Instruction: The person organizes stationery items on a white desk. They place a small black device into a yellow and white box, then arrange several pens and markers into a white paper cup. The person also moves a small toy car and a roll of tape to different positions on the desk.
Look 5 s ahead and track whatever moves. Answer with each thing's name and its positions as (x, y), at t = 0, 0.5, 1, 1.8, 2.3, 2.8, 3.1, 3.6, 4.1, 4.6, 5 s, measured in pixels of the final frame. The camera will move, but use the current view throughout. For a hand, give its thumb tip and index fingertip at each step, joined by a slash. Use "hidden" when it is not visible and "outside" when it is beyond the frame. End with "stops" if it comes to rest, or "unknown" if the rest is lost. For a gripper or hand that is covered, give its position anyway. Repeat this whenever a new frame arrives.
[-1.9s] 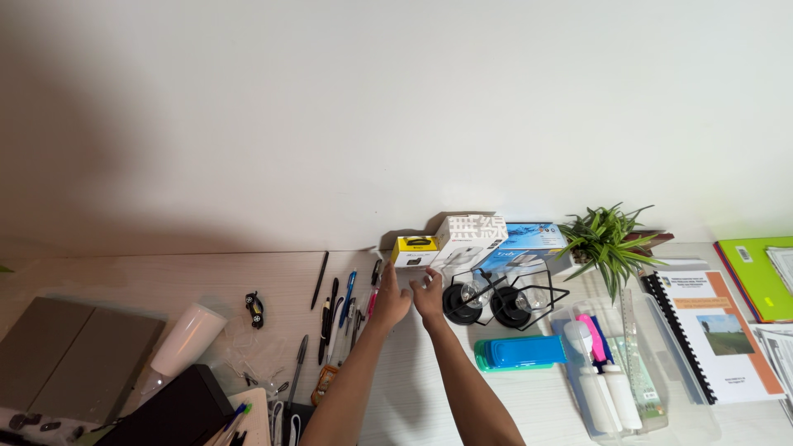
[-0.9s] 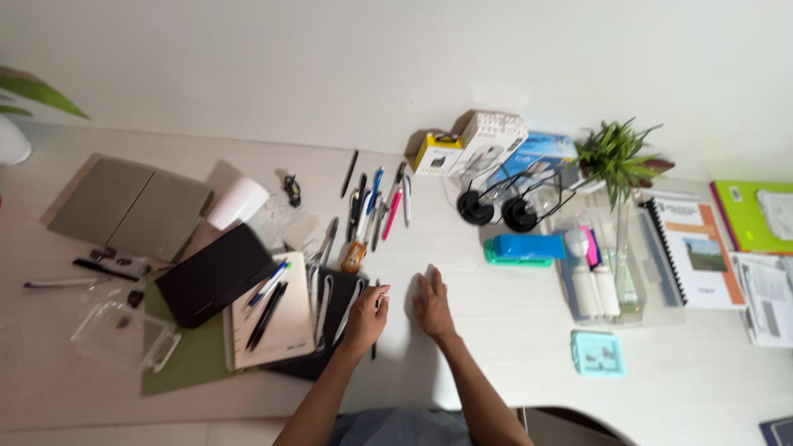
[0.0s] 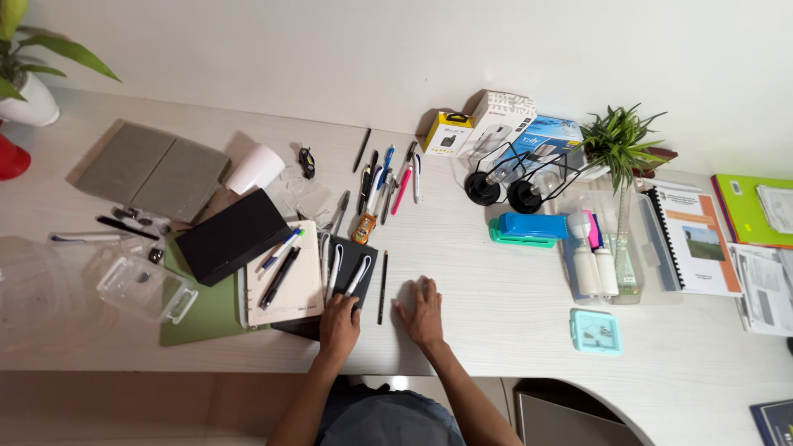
orange toy car: (364, 228) (364, 228) (364, 228) (366, 238) (364, 230) (359, 230) (360, 231) (359, 237) (363, 242) (423, 274) (515, 294)
left hand: (358, 310)/(355, 299) (360, 312)/(363, 301) (361, 317)/(361, 306) (352, 266)/(349, 256) (342, 231)/(338, 224) (323, 188)/(306, 161) (327, 190)/(318, 166) (342, 222)/(338, 198) (367, 241)/(362, 228) (419, 267)/(409, 258) (487, 302)/(480, 288)
right hand: (395, 301)/(414, 280) (392, 320)/(400, 309) (384, 318)/(388, 307) (373, 252)/(369, 235) (376, 247)/(360, 233) (365, 236)/(362, 225) (365, 244)/(371, 229) (362, 252)/(373, 236) (364, 254)/(375, 242) (421, 289)/(434, 277) (505, 306)/(516, 304)

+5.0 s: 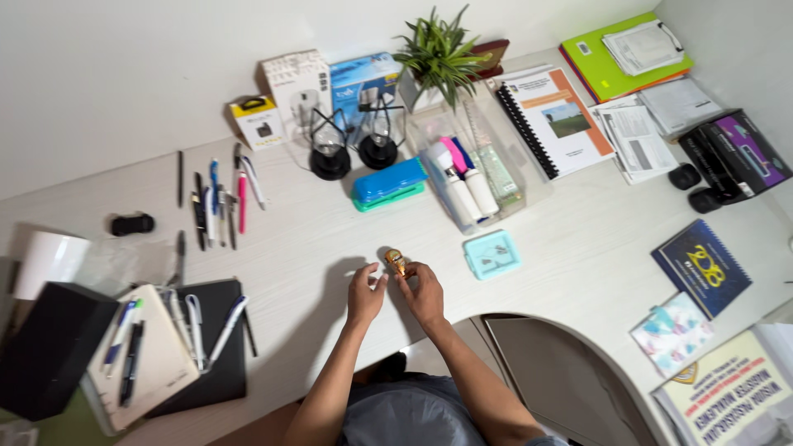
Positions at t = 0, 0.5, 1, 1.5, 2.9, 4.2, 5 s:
orange toy car: (396, 263) (426, 236) (429, 222) (427, 213) (502, 162) (491, 188) (510, 190)
left hand: (386, 276)/(377, 264) (418, 267)/(414, 248) (421, 256)/(422, 230) (421, 244)/(422, 218) (478, 191)/(486, 177) (478, 195)/(481, 192) (445, 219)/(451, 203)
right hand: (397, 276)/(408, 269) (426, 249)/(435, 243) (431, 232)/(439, 227) (428, 227)/(436, 221) (502, 175)/(508, 173) (496, 204)/(499, 196) (454, 218)/(454, 206)

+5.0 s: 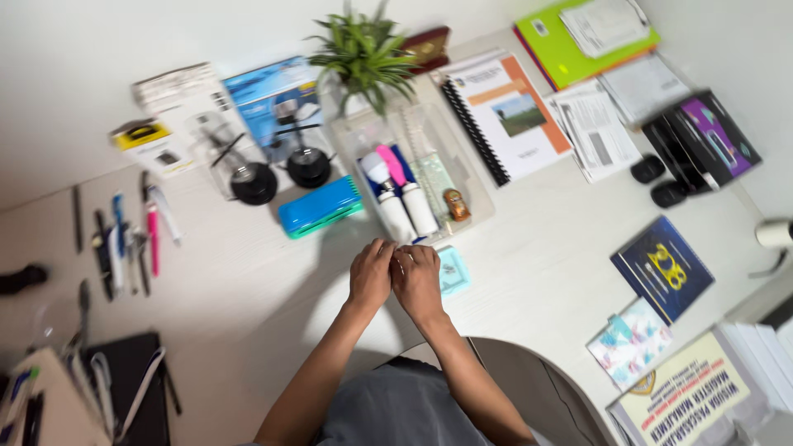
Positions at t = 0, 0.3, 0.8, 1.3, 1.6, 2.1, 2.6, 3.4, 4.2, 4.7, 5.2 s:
black and yellow toy car: (21, 279) (21, 279) (21, 279) (21, 279) (21, 279) (36, 278) (78, 309) (111, 380) (192, 365) (229, 360) (243, 351)
left hand: (388, 261)/(394, 243) (351, 285)/(356, 271) (235, 325)/(228, 313) (97, 302)/(79, 280) (62, 282)/(50, 245) (80, 275)/(75, 260) (118, 303)/(91, 281) (159, 356)/(150, 342) (214, 348)/(212, 331) (252, 350)/(235, 335) (251, 345)/(259, 327)
right hand: (395, 265)/(394, 252) (356, 289)/(356, 279) (235, 326)/(238, 312) (120, 324)/(128, 310) (119, 321)/(125, 310) (140, 328)/(150, 317) (151, 347)/(159, 335) (151, 361)/(160, 346) (216, 348)/(216, 346) (246, 341)/(248, 353) (264, 349)/(261, 334)

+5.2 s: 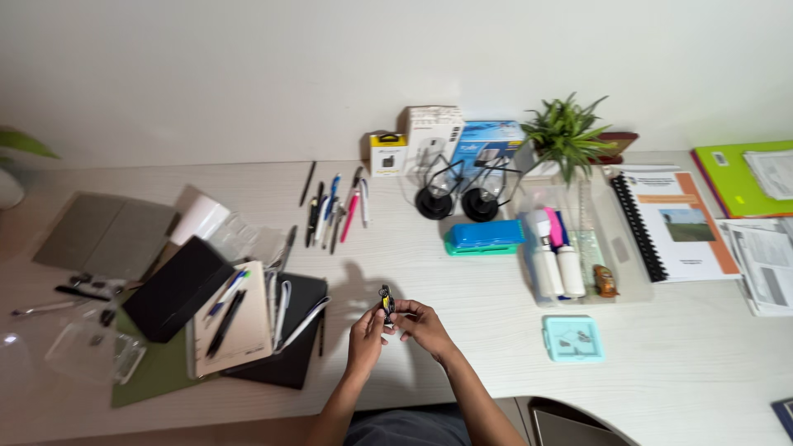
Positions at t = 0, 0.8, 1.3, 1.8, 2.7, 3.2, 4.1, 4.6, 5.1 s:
black and yellow toy car: (387, 306) (559, 275) (585, 251) (572, 246) (591, 245) stops
left hand: (382, 312)/(389, 302) (544, 301)/(540, 285) (557, 270)/(569, 250) (551, 276)/(556, 258) (562, 266)/(559, 256) (519, 273)/(517, 271) (338, 339)/(339, 333) (312, 347)/(313, 340) (314, 335)/(312, 330)
right hand: (394, 317)/(391, 307) (557, 289)/(570, 276) (578, 262)/(594, 259) (566, 260)/(580, 257) (576, 258)/(580, 255) (521, 278)/(522, 276) (357, 344)/(358, 339) (337, 344)/(337, 337) (335, 335)/(330, 309)

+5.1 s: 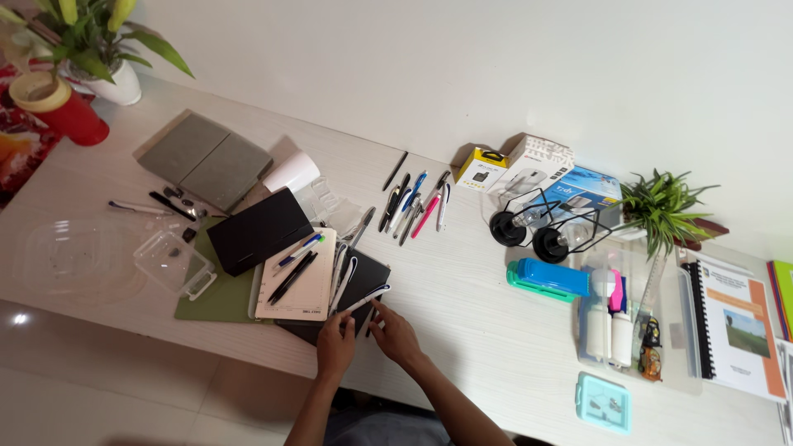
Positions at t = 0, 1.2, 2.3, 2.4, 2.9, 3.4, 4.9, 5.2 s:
white paper cup: (291, 175) (291, 175) (291, 175) (291, 175) (291, 175) (291, 175) (304, 174) (322, 190)
white pen with dark blue clip: (365, 299) (361, 284) (351, 281) (351, 278) (346, 296) stops
left hand: (352, 318)/(349, 312) (334, 303)/(334, 294) (335, 304)/(333, 295) (331, 302)/(329, 293) (292, 246)/(290, 235) (280, 197)/(271, 182) (288, 202)/(279, 185) (309, 216)/(301, 193)
right hand: (371, 325)/(373, 298) (342, 300)/(352, 292) (350, 304)/(368, 291) (350, 296)/(367, 284) (331, 235)/(348, 225) (324, 193)/(337, 186) (325, 185)/(327, 191) (342, 201)/(344, 206)

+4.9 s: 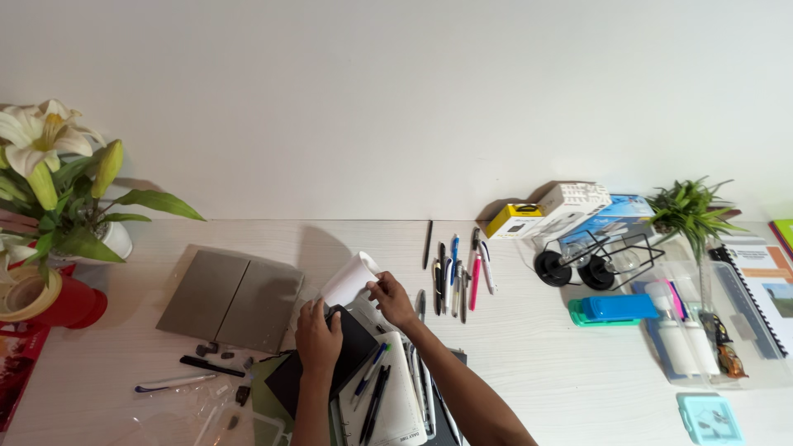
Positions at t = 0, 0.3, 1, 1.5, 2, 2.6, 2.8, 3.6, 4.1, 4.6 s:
white paper cup: (349, 280) (379, 293) (464, 356) (517, 377) (537, 380) (533, 377) (533, 374) (529, 373) stops
left hand: (337, 313)/(320, 298) (368, 323)/(351, 301) (455, 384)/(435, 348) (510, 408)/(484, 366) (525, 413)/(499, 370) (519, 413)/(495, 370) (518, 413)/(497, 368) (515, 405)/(501, 368) (490, 408)/(483, 391) (437, 406)/(427, 395)
right hand: (369, 282)/(369, 286) (397, 295)/(397, 298) (475, 364)/(476, 362) (527, 386)/(526, 379) (543, 399)/(545, 390) (540, 399)/(543, 391) (536, 402)/(539, 381) (522, 396)/(537, 375) (508, 398)/(530, 378) (476, 411)/(482, 398)

